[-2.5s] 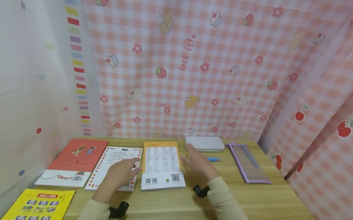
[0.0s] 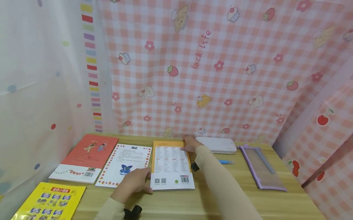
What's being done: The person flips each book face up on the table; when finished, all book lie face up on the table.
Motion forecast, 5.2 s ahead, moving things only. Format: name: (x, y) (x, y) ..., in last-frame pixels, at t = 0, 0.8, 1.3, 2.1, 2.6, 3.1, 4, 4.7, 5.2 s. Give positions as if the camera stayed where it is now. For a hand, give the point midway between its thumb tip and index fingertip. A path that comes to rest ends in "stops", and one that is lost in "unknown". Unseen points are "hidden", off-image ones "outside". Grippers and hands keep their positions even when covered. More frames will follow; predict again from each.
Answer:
left hand: (152, 182) (159, 185) (159, 186) (157, 187) (155, 182) (155, 182) (153, 181) (157, 178) (156, 178)

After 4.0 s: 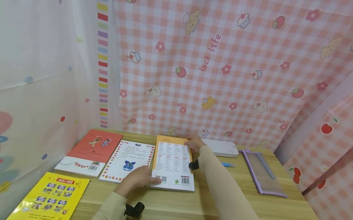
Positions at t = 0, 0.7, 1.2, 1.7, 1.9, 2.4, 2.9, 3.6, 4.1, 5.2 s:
orange and white book with illustrated front cover: (173, 162) (173, 162) (174, 162) (174, 161) (174, 160) (174, 160) (174, 159) (173, 157) (173, 156) (172, 152)
left hand: (156, 178) (159, 176) (158, 176) (157, 174) (157, 173) (157, 171) (157, 170) (155, 168) (155, 167) (153, 162)
right hand: (183, 140) (182, 139) (183, 138) (186, 135) (187, 135) (189, 136) (189, 135) (189, 134) (189, 132) (190, 130)

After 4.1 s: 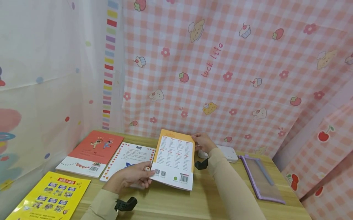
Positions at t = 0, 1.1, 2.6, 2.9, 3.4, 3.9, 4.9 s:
orange and white book with illustrated front cover: (174, 158) (173, 155) (173, 151) stops
left hand: (156, 169) (154, 164) (154, 160) (154, 161) (153, 160) (153, 159) (153, 156)

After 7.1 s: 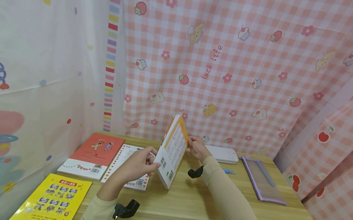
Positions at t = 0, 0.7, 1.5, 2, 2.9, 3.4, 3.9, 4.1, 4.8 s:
orange and white book with illustrated front cover: (173, 151) (172, 150) (173, 147) (174, 145) stops
left hand: (160, 158) (161, 158) (162, 152) (165, 153) (168, 163) (168, 162) stops

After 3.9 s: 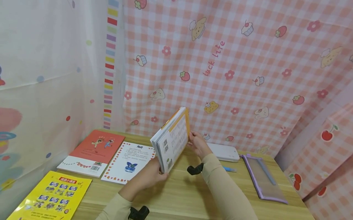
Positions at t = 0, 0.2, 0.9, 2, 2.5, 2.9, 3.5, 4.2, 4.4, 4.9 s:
orange and white book with illustrated front cover: (173, 139) (173, 139) (175, 140) (180, 144) (179, 145) (177, 147) (177, 149) (175, 149) (175, 151) (173, 150)
left hand: (168, 160) (168, 159) (168, 158) (166, 162) (165, 161) (162, 160) (160, 161) (156, 159) stops
right hand: (186, 130) (187, 129) (187, 127) (188, 129) (189, 126) (191, 121) (192, 126) stops

